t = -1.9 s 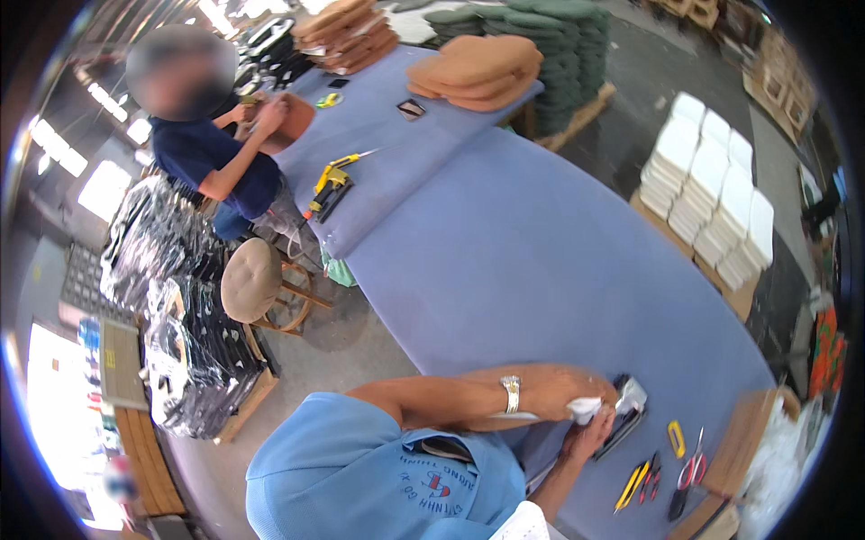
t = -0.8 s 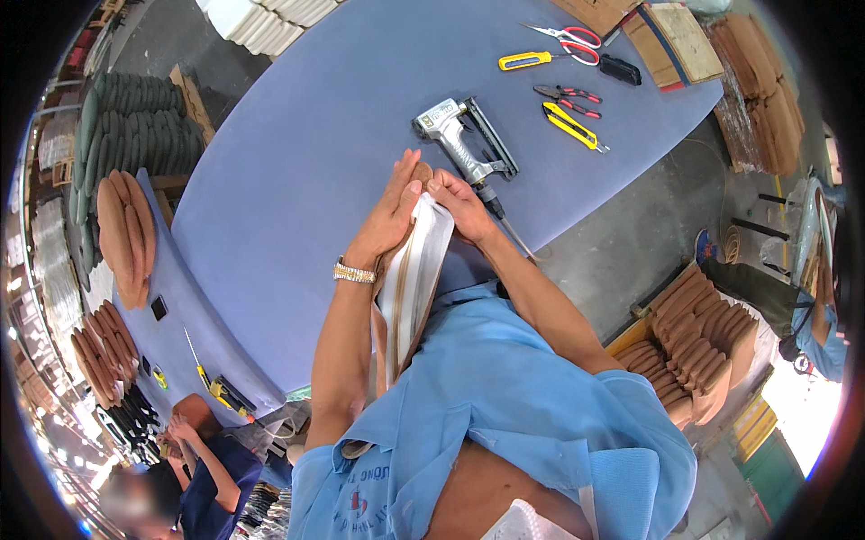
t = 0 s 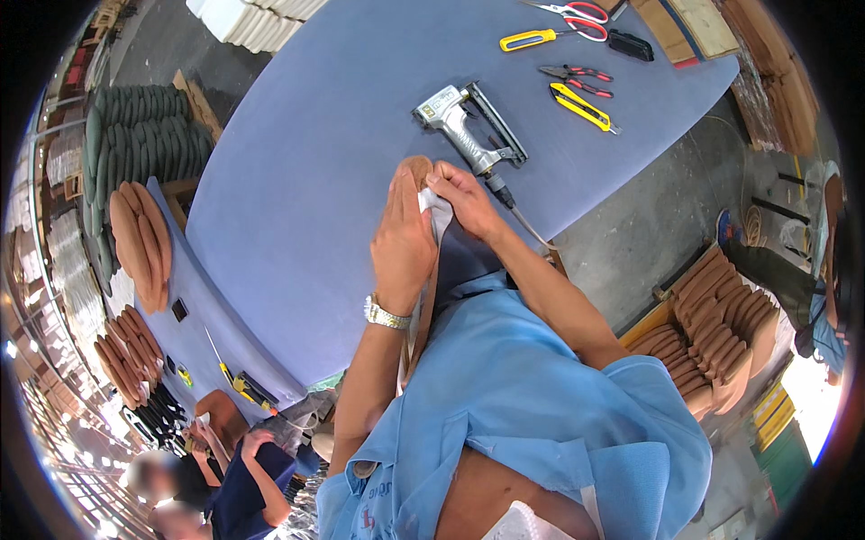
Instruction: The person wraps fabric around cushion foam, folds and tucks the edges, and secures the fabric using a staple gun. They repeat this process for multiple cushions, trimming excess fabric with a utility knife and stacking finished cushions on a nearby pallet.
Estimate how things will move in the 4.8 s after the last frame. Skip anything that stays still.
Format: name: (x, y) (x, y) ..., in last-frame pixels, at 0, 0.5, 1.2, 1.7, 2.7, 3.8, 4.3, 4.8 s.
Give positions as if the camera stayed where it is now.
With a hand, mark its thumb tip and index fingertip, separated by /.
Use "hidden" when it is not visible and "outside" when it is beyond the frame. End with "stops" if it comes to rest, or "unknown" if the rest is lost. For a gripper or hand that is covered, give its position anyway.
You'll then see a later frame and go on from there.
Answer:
brown cushion with white lining: (423, 250) (420, 229) (403, 242) (405, 234) (403, 220) (395, 217) (404, 226) (422, 243)
silver pneumatic staple gun: (469, 127) (467, 123) (469, 196) (475, 197) (457, 202) (432, 196) (445, 204) (514, 188)
left hand: (429, 212)/(405, 170) (429, 204)/(410, 171) (434, 207)/(416, 179) (427, 210)/(413, 182) (426, 213)/(413, 183) (416, 218)/(400, 172) (419, 205)/(394, 170) (426, 201)/(427, 180)
right hand: (426, 176)/(441, 192) (456, 144)/(454, 109) (477, 217)/(454, 165) (481, 225)/(462, 171) (474, 234)/(453, 176) (443, 243)/(434, 174) (481, 228)/(450, 170) (447, 178)/(440, 157)

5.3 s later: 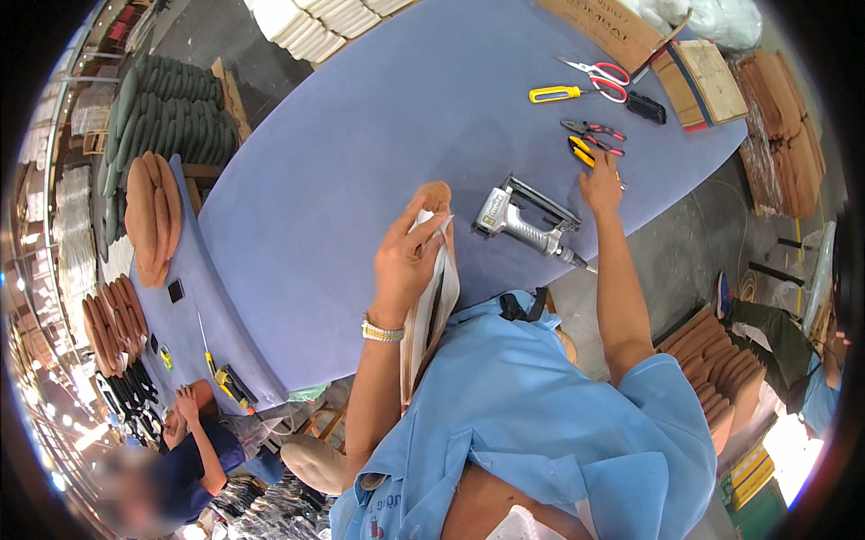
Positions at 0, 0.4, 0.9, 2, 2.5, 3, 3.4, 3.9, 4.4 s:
brown cushion with white lining: (430, 277) (420, 294) (423, 294) (431, 277) (432, 275) (432, 275) (428, 282) (432, 287) (428, 270)
yellow utility knife: (589, 158) (496, 144) (373, 208) (426, 242) (428, 234) (425, 233) (422, 233) (421, 240) (420, 257)
left hand: (437, 236)/(440, 213) (375, 184)/(417, 180) (357, 223)/(364, 195) (422, 263)/(417, 232) (426, 258)/(419, 221) (423, 259)/(414, 220) (422, 257)/(414, 219) (425, 264)/(417, 227) (427, 282)/(409, 248)
right hand: (582, 171)/(593, 149) (509, 158)/(502, 129) (440, 215)/(437, 190) (450, 217)/(454, 216) (447, 213)/(450, 211) (443, 209)/(447, 210) (445, 203)/(449, 205) (450, 200)/(454, 205) (459, 224)/(462, 222)

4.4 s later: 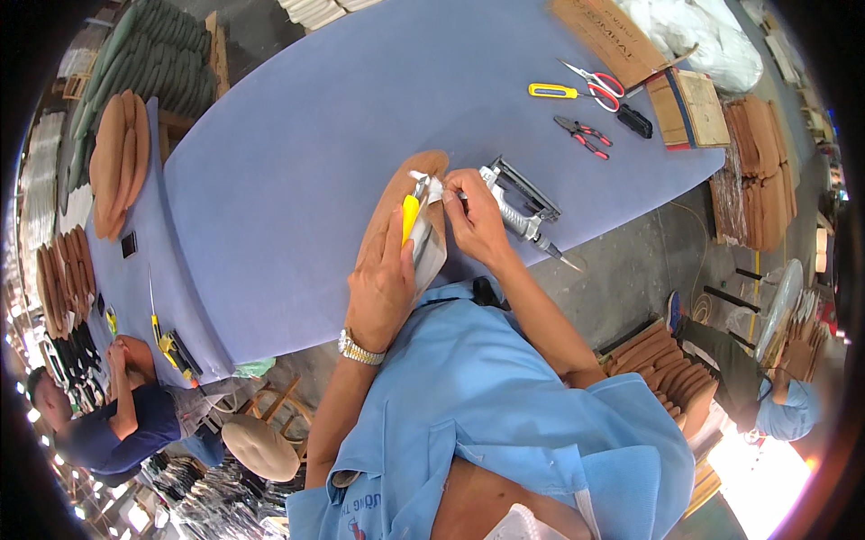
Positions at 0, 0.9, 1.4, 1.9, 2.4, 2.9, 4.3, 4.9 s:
brown cushion with white lining: (408, 236) (416, 235) (408, 248) (412, 249) (416, 258) (373, 205) stops
yellow utility knife: (409, 216) (403, 223) (388, 234) (330, 262) (330, 383) (257, 339) (389, 461) (317, 432)
small fabric scraps: hidden (431, 177) (441, 180) (529, 41) (483, 109) (481, 38) (369, 274) (369, 274)
left hand: (409, 247)/(396, 208) (402, 241)/(385, 211) (403, 238)/(382, 208) (378, 236)/(353, 214) (362, 337)/(359, 329) (298, 265)/(287, 260) (414, 433)/(415, 430) (344, 392)/(345, 385)
right hand: (448, 192)/(451, 191) (447, 171)/(458, 167) (442, 184)/(444, 182) (524, 54)/(522, 61) (455, 135)/(456, 135) (457, 67)/(457, 67) (364, 320)/(364, 296) (478, 223)/(478, 213)

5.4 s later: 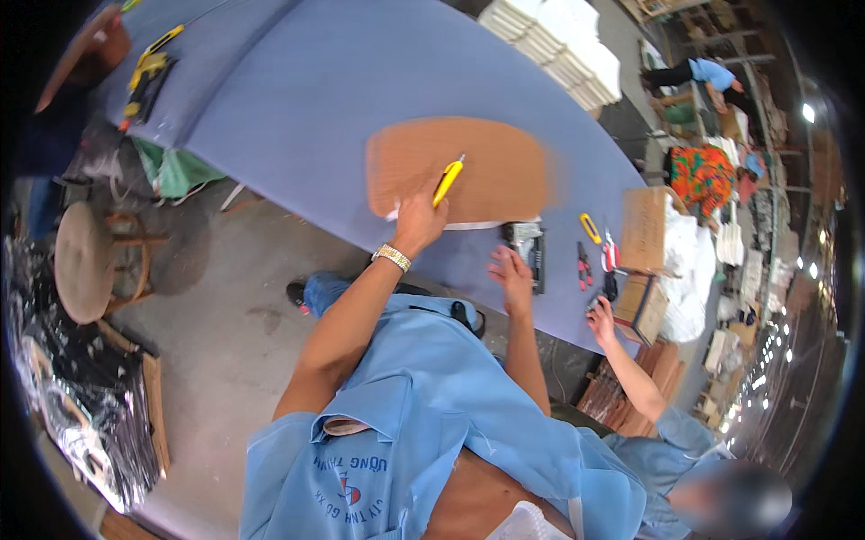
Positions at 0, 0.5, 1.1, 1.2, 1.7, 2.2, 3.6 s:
yellow utility knife: (446, 182) (566, 244) (330, 289) (330, 289) hidden hidden hidden
small fabric scraps: (319, 219) (319, 219) (319, 219) (319, 219) (319, 219) (309, 239) (338, 168)
left hand: (446, 206)/(441, 179) (497, 349)/(542, 301) (99, 456)/(107, 426) (102, 408)/(111, 374) (312, 360)/(298, 359) (313, 358)/(304, 357) (318, 354)/(313, 355)
right hand: (504, 253)/(501, 246) (565, 238)/(577, 236) (319, 301)/(312, 292) (316, 301)/(311, 293) (330, 231)/(328, 222) (314, 239)/(315, 234) (333, 171)/(333, 167)

